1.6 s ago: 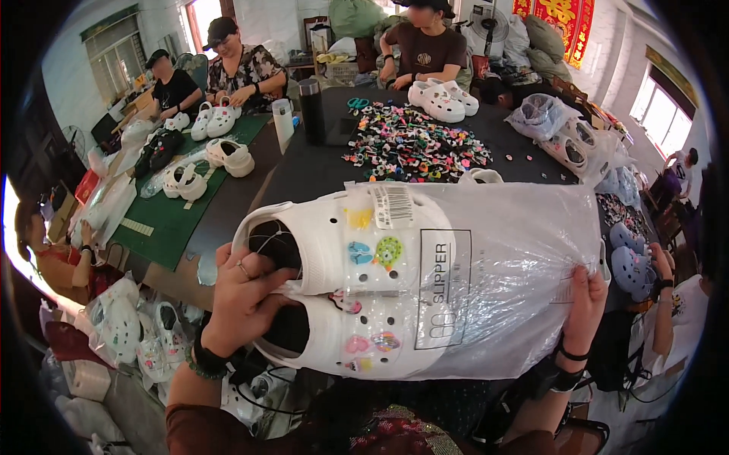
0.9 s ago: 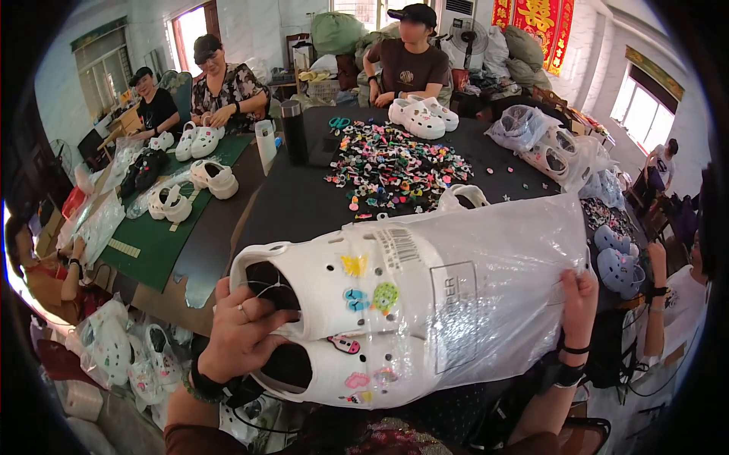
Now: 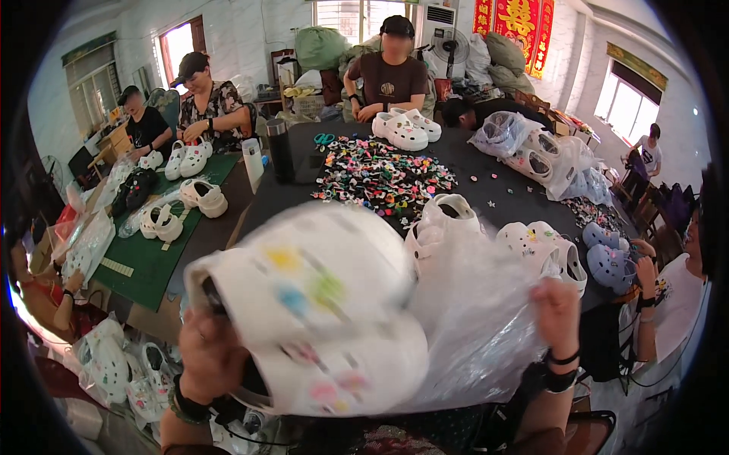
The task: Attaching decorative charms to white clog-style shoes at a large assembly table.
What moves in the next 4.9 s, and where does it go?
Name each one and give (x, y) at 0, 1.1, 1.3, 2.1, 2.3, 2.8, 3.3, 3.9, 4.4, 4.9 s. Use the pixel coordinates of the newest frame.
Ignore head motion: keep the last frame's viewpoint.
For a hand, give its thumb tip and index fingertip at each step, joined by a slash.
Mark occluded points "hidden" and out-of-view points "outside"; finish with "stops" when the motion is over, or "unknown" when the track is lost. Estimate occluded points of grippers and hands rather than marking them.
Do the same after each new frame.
white clog with pink heart and balloon charms: (336, 364) (335, 296) stops
translucent plastic slipper bag: (473, 324) (475, 334) (471, 333) (409, 327) (394, 378) (257, 325) (148, 291) (126, 293) (131, 309) (151, 307)
left hand: (242, 336)/(246, 325) (271, 290)/(266, 277) (234, 281)/(231, 272) (332, 439)/(334, 335) (371, 451)/(379, 358) (254, 343)/(240, 315) (138, 313)/(132, 308) (119, 311)/(119, 305) (121, 326)/(124, 322) (148, 322)/(146, 324)
right hand: (537, 286)/(542, 302) (557, 320)/(555, 315) (551, 321)/(549, 304) (504, 350)/(502, 333) (405, 393)/(398, 369) (415, 414)/(428, 380) outside outside outside (415, 308)/(415, 302)

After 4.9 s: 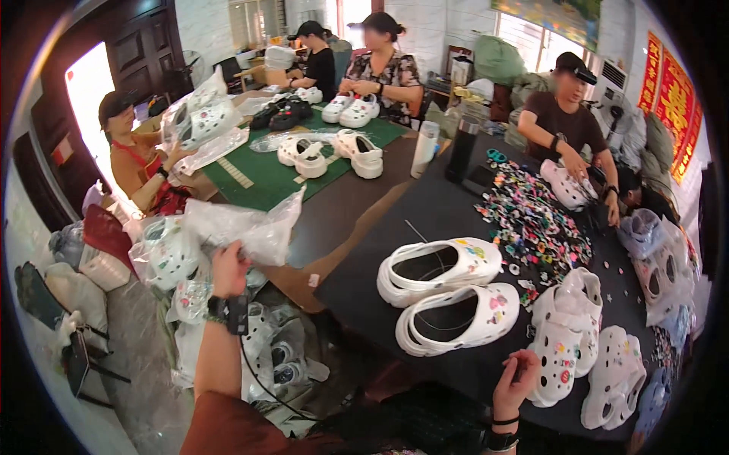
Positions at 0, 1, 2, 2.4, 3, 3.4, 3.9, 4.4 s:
translucent plastic slipper bag: (245, 230) (326, 206) (326, 202) (219, 152) (233, 194) stops
left hand: (235, 243)/(231, 243) (317, 202)/(302, 187) (302, 165)/(297, 168) (249, 128)/(247, 121) (273, 435)/(385, 411) outside (306, 449)/(356, 389) outside/(357, 389)
right hand: (511, 359)/(515, 353) (495, 359)/(497, 352) (491, 364)/(493, 357) (488, 363)/(490, 356) (484, 365)/(487, 356) (487, 362)/(489, 355) (485, 359)/(488, 353) (490, 354)/(491, 350)

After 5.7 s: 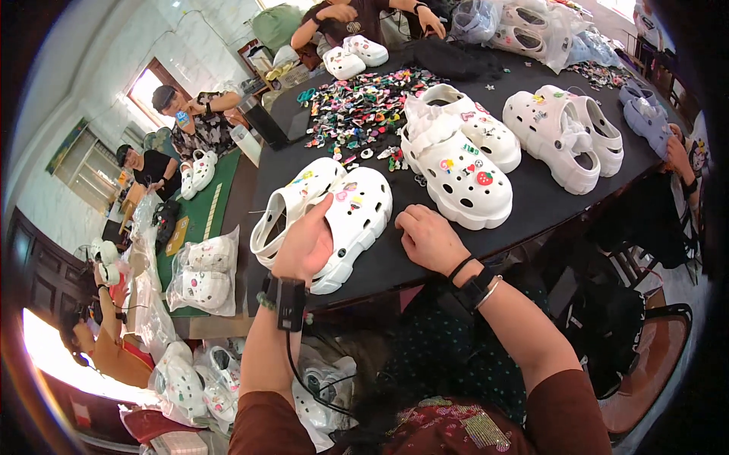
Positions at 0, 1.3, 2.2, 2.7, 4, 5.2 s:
white clog with pink heart and balloon charms: (347, 227) (349, 225) (361, 232) (357, 232) (360, 237) (363, 239)
small green shoe charm: hidden hidden (414, 161) (398, 212) (402, 222) (395, 227)
left hand: (328, 196)/(342, 189) (341, 220)/(342, 203) (376, 232)/(379, 219) (376, 232)/(376, 215) (382, 240)/(384, 225) (355, 227)/(363, 238)
right hand: (409, 232)/(405, 227) (401, 169)/(397, 163) (413, 171)/(416, 156) (397, 229)/(398, 206) (408, 219)/(376, 167) (406, 248)/(412, 190)

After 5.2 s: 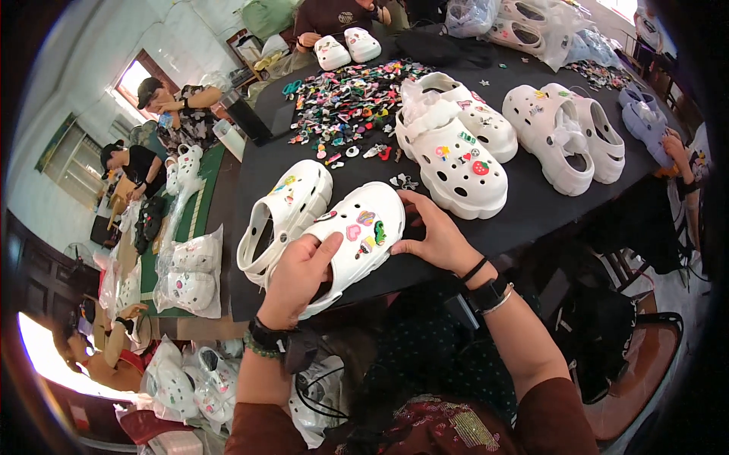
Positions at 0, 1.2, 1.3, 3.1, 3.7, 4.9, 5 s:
white clog with turtle and flip-flop charms: (285, 216) (291, 206) (290, 206) (213, 220) (168, 215) (180, 230) (180, 230)
white clog with pink heart and balloon charms: (345, 245) (345, 254) (344, 254) (268, 232) (191, 198) (197, 203) (197, 203)
small green shoe charm: (379, 232) (373, 235) (373, 236) (262, 188) hidden hidden hidden
white clog with round pink and square charms: (188, 290) (188, 290) (188, 290) (188, 290) hidden (169, 260) (173, 250)
translucent plastic slipper bag: (191, 273) (191, 273) (191, 273) (191, 273) (191, 273) (166, 264) (165, 253)
left hand: (336, 234)/(345, 243) (309, 238)/(304, 236) (309, 240)/(305, 236) (238, 254)/(228, 263) (174, 207)/(170, 214) (135, 279)/(138, 274) (133, 269)/(136, 264)
right hand: (390, 254)/(398, 192) (385, 270)/(390, 197) (385, 270)/(390, 197) (400, 260)/(391, 210) (404, 240)/(391, 199) (383, 258)/(386, 230) (383, 258)/(387, 230)

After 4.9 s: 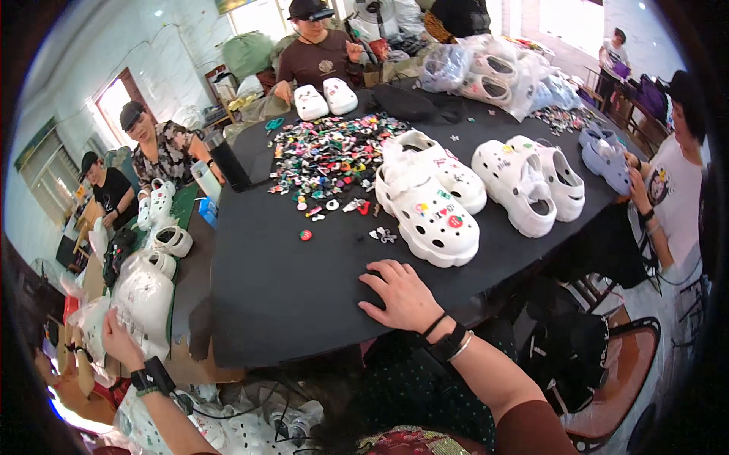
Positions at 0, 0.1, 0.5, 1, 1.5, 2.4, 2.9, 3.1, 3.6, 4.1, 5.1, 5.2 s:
white clog with pink flamingo charm: hidden hidden (289, 325) (301, 325) (306, 329) (318, 359) (331, 384) (332, 386) (357, 383) (368, 317) (310, 311) (314, 310)
white clog with round pink and square charms: (145, 301) (152, 292) (255, 278) (250, 288) (258, 289) (283, 300) (305, 313) (314, 309) (343, 303) (382, 240) (332, 247) (337, 245)
translucent plastic slipper bag: (141, 305) (143, 294) (286, 310) (278, 312) (259, 322) (270, 343) (269, 363) (283, 361) (234, 357) (162, 333) (182, 312) (165, 298)
left hand: (107, 316)/(110, 311) (107, 306)/(110, 301) (211, 316)/(215, 315) (212, 338)/(185, 320) (237, 354)/(254, 353) (225, 350)/(249, 349) (234, 346)/(256, 341) (233, 347)/(241, 338) (155, 335)/(158, 326) (124, 379)/(127, 371) (177, 331)/(173, 322) (145, 317)/(138, 308)
right hand: (364, 306)/(366, 280) (364, 306)/(367, 280) (363, 306)/(365, 281) (386, 256)/(382, 243) (364, 303)/(356, 302) (346, 325)/(335, 308) (385, 342)/(363, 337) (396, 343)/(370, 336) (419, 333)/(397, 324) (437, 296)/(432, 281) (359, 297)/(363, 281) (358, 296)/(366, 284)

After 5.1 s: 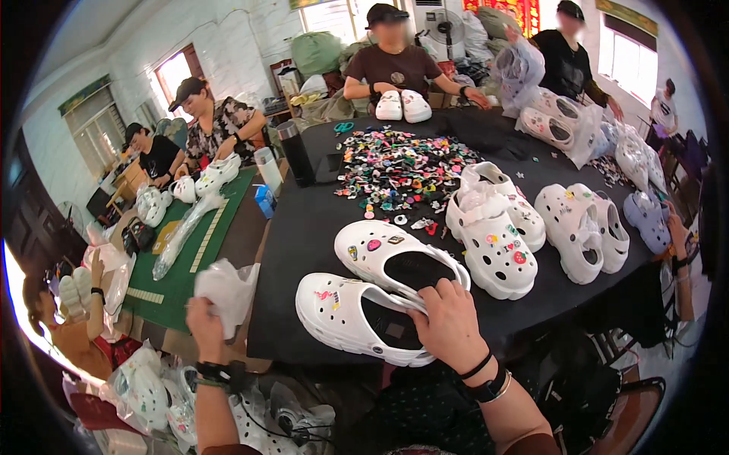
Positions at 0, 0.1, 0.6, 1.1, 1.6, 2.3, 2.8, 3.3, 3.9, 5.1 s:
white clog with pink flamingo charm: (362, 318) (366, 318) (347, 325) (358, 324) (358, 327) (368, 316) (367, 320) (352, 334) (310, 286) (297, 264)
white clog with round pink and square charms: (399, 259) (404, 259) (385, 263) (404, 262) (405, 266) (403, 265) (406, 269) (407, 291) (369, 306) (347, 304)
translucent plastic slipper bag: (226, 293) (206, 275) (111, 288) (129, 318) stops
left hand: (210, 310)/(209, 300) (177, 288)/(172, 278) (165, 282)/(152, 270) (340, 339)/(290, 302) (355, 352)/(289, 313) (377, 356)/(307, 316) (371, 349)/(306, 310) (337, 349)/(318, 299) (278, 292)/(304, 273) (361, 287)/(362, 281)
right hand: (417, 313)/(425, 298) (417, 312)/(427, 302) (395, 318)/(405, 307) (413, 324)/(421, 301) (421, 333)/(426, 307) (446, 287)/(457, 260) (439, 308)/(461, 271) (441, 360)/(459, 318) (366, 411)/(370, 346) (420, 269)/(421, 243)

